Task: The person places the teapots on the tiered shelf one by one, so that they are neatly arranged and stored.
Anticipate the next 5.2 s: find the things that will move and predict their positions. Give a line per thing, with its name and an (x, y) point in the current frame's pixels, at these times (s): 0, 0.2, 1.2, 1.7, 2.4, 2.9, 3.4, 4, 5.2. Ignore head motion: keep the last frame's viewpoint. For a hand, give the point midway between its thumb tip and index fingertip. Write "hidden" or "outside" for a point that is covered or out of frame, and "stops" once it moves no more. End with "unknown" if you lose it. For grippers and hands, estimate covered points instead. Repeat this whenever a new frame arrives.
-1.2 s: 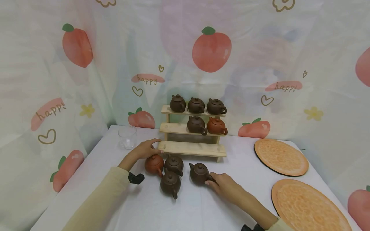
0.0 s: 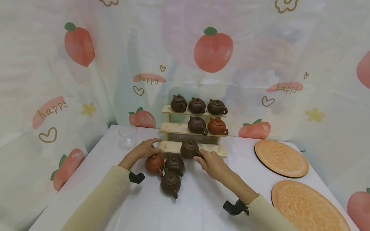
dark brown clay teapot: (190, 149) (187, 142) (176, 122) stops
dark brown clay teapot: (174, 164) (174, 164) (174, 164) (174, 164) (174, 164) (174, 164) (174, 164) (175, 165) (192, 171)
right hand: (203, 160) (200, 153) (186, 132) (186, 130) (187, 132) (187, 156) (187, 170) (188, 171) (207, 179)

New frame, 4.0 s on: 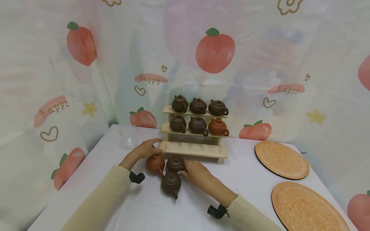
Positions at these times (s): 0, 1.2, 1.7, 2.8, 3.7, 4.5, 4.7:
dark brown clay teapot: (176, 165) (192, 171) (209, 164) (221, 148) stops
right hand: (189, 172) (208, 179) (224, 175) (233, 159) (232, 158) (227, 178) (215, 184)

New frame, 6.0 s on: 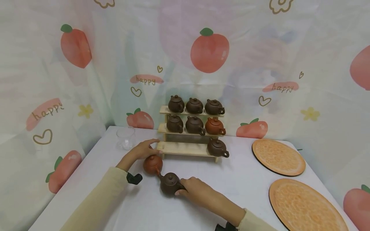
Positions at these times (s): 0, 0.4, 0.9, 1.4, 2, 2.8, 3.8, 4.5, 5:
dark brown clay teapot: (170, 184) (174, 184) (185, 178) (189, 173) (192, 158) (195, 148) stops
right hand: (186, 192) (191, 193) (201, 187) (204, 181) (206, 168) (207, 157) (207, 151) (209, 153) (177, 171)

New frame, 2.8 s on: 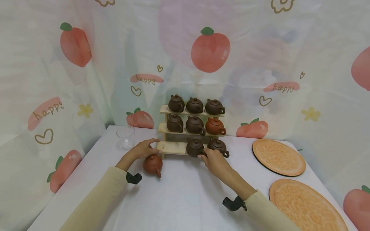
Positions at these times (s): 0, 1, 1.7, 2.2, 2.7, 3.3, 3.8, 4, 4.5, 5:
red-orange clay teapot: (153, 165) (153, 165) (153, 165) (153, 165) (153, 164) (153, 164) (162, 167) (164, 168) (168, 159) (173, 148)
right hand: (208, 157) (207, 151) (209, 153) (177, 171) (165, 176) (168, 173) (177, 175) (180, 176) (183, 168) (186, 158)

